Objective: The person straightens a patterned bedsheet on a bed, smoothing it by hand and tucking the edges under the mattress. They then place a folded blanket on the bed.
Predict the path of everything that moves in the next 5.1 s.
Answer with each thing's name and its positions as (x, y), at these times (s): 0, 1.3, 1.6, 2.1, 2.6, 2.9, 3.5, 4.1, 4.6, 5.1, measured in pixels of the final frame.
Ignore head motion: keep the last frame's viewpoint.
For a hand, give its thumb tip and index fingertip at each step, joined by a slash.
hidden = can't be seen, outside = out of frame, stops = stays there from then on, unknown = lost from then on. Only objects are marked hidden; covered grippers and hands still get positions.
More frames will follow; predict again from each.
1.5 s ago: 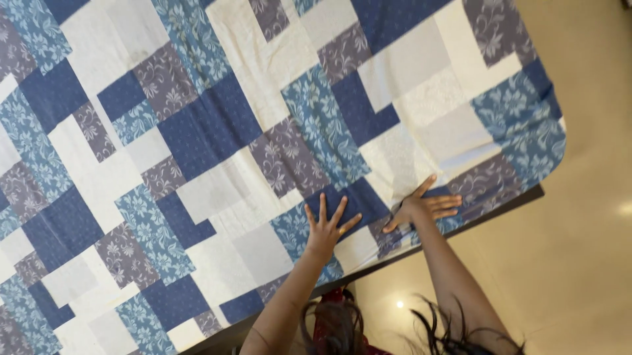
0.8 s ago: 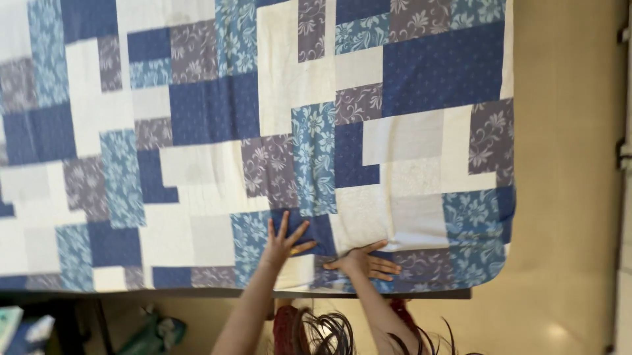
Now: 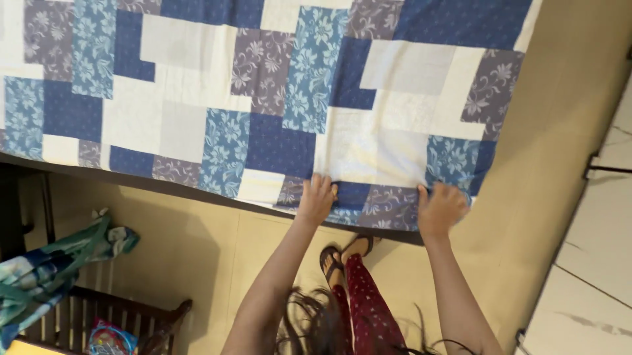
blue and white patchwork bedsheet: (272, 99) (277, 143) (281, 147) (288, 150) (290, 155) (290, 149) (295, 148) (294, 135) (292, 144) (285, 147)
left hand: (333, 195)/(330, 182) (310, 206)/(306, 210) (310, 209)/(312, 218) (312, 214)/(308, 220) (294, 208)/(263, 195) (286, 203)/(262, 186) (264, 208)/(246, 191) (245, 186)/(228, 175) (273, 221)/(268, 196) (361, 234)/(368, 211)
right hand: (418, 184)/(437, 183) (414, 212)/(407, 228) (416, 218)/(410, 228) (389, 226)/(390, 229) (328, 239)/(316, 206) (325, 233)/(315, 198) (324, 228)/(315, 195) (325, 225)/(315, 194) (324, 218)/(318, 194) (410, 247)/(421, 222)

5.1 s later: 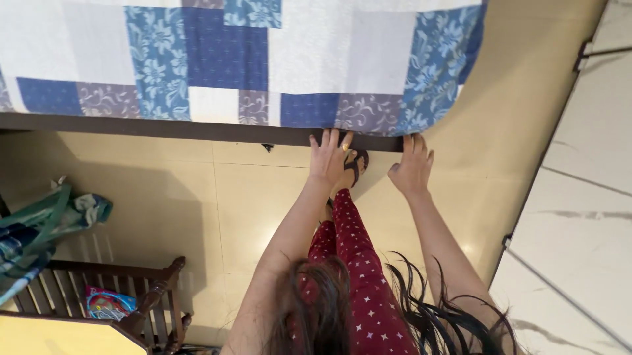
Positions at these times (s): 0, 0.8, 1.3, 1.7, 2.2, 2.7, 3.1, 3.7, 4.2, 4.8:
blue and white patchwork bedsheet: (242, 61) (261, 32) (305, 12) (297, 2) outside outside outside outside outside outside
left hand: (344, 155)/(349, 128) (356, 154)/(347, 145) (461, 58)/(461, 0) (462, 66)/(471, 14) (448, 11)/outside (437, 7)/outside outside outside outside (398, 16)/(377, 18)
right hand: (398, 163)/(408, 132) (447, 108)/(440, 112) (453, 72)/(446, 74) (474, 26)/(447, 35) (444, 38)/(433, 48) outside outside outside outside (471, 29)/(429, 27)

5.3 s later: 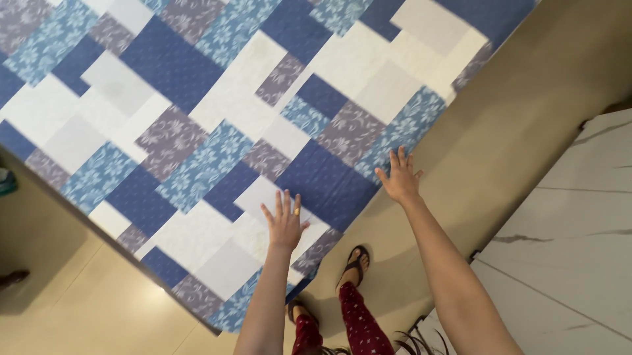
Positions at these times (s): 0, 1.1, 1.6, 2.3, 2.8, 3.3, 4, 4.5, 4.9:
blue and white patchwork bedsheet: (232, 123) (277, 48) (291, 41) (351, 68) (351, 75) (357, 69) (353, 66) (349, 116) (351, 137)
left hand: (306, 225)/(296, 194) (306, 217)/(315, 177) (317, 211)/(312, 179) (392, 153)/(390, 169) (410, 140)/(431, 145) (409, 122)/(414, 122) (402, 169)/(398, 167) (392, 184)/(385, 190) (379, 198)/(372, 199)
right hand: (375, 171)/(392, 152) (382, 108)/(421, 65) (377, 100)/(420, 60) (451, 48)/(499, 22) (495, 44)/(488, 66) (492, 53)/(490, 72) (499, 30)/(486, 59) (444, 126)/(437, 127) (421, 138)/(416, 140)

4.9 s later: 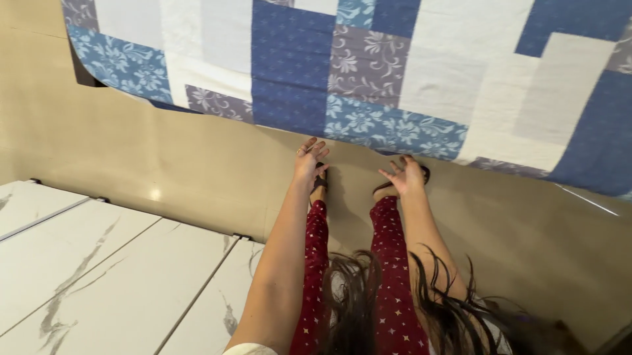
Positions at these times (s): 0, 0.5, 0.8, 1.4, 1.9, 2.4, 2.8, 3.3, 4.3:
blue and white patchwork bedsheet: (375, 79) (348, 84) (345, 91) (347, 83) (327, 85) (277, 74) (253, 65) (251, 63) (255, 59)
left hand: (316, 146)/(314, 139) (291, 148)/(306, 145) (218, 155)/(243, 140) (161, 151)/(171, 148) (160, 138)/(170, 133) (155, 143)/(155, 143) (111, 105)/(143, 98) (103, 90)/(132, 79) (92, 69)/(116, 73)
right hand: (406, 157)/(402, 153) (422, 186)/(416, 175) (426, 213)/(406, 193) (390, 193)/(385, 194) (382, 175)/(385, 180) (262, 151)/(276, 148) (213, 113)/(215, 107) (223, 106)/(216, 98) (251, 110)/(239, 99)

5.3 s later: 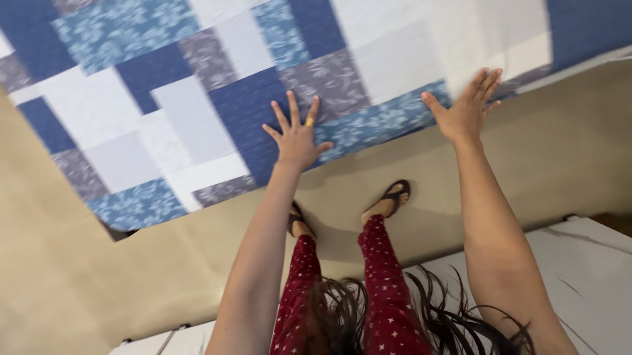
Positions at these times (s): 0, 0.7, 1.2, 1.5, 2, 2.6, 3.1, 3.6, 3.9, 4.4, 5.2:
blue and white patchwork bedsheet: (272, 84) (310, 60) (306, 19) (335, 25) (407, 33) (408, 82) (414, 83) (418, 81) (416, 84) (410, 93) (392, 90)
left hand: (329, 148)/(314, 99) (376, 137)/(353, 82) (375, 136)/(350, 85) (379, 133)/(351, 84) (364, 141)/(323, 127) (390, 147)/(389, 147) (375, 145)/(378, 146) (350, 151)/(358, 136) (347, 154)/(362, 135) (339, 147)/(352, 124) (470, 81)/(466, 82)
right hand: (421, 97)/(488, 70) (456, 91)/(521, 70) (449, 102)/(513, 74) (450, 100)/(513, 71) (459, 114)/(502, 74) (443, 133)/(444, 132) (441, 124)/(441, 125) (444, 112)/(420, 117) (445, 106)/(417, 110) (467, 93)/(439, 88) (608, 59)/(545, 73)

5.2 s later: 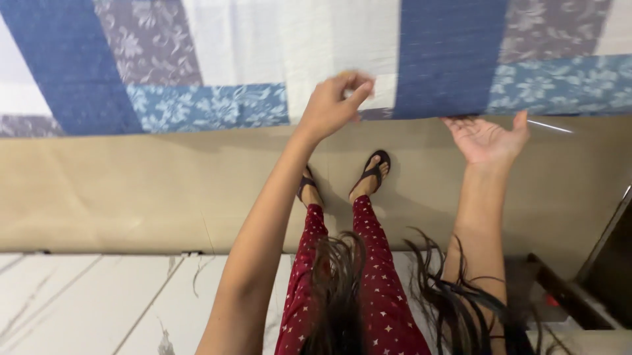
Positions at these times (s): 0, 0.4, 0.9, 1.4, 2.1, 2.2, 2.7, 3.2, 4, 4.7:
blue and white patchwork bedsheet: (311, 61) (347, 41) outside outside outside outside outside (516, 31) (539, 49) (529, 53)
left hand: (366, 88)/(367, 86) (449, 106)/(480, 64) (544, 87)/(597, 37) (557, 63)/outside (562, 97)/outside (562, 97)/outside (547, 66)/outside (490, 120)/(457, 131) (537, 116)/(522, 127) (565, 119)/(559, 108)
right hand: (525, 112)/(468, 103) (516, 71)/(570, 58) outside (609, 84)/outside (591, 83)/outside (589, 81)/outside (609, 84)/outside outside outside outside

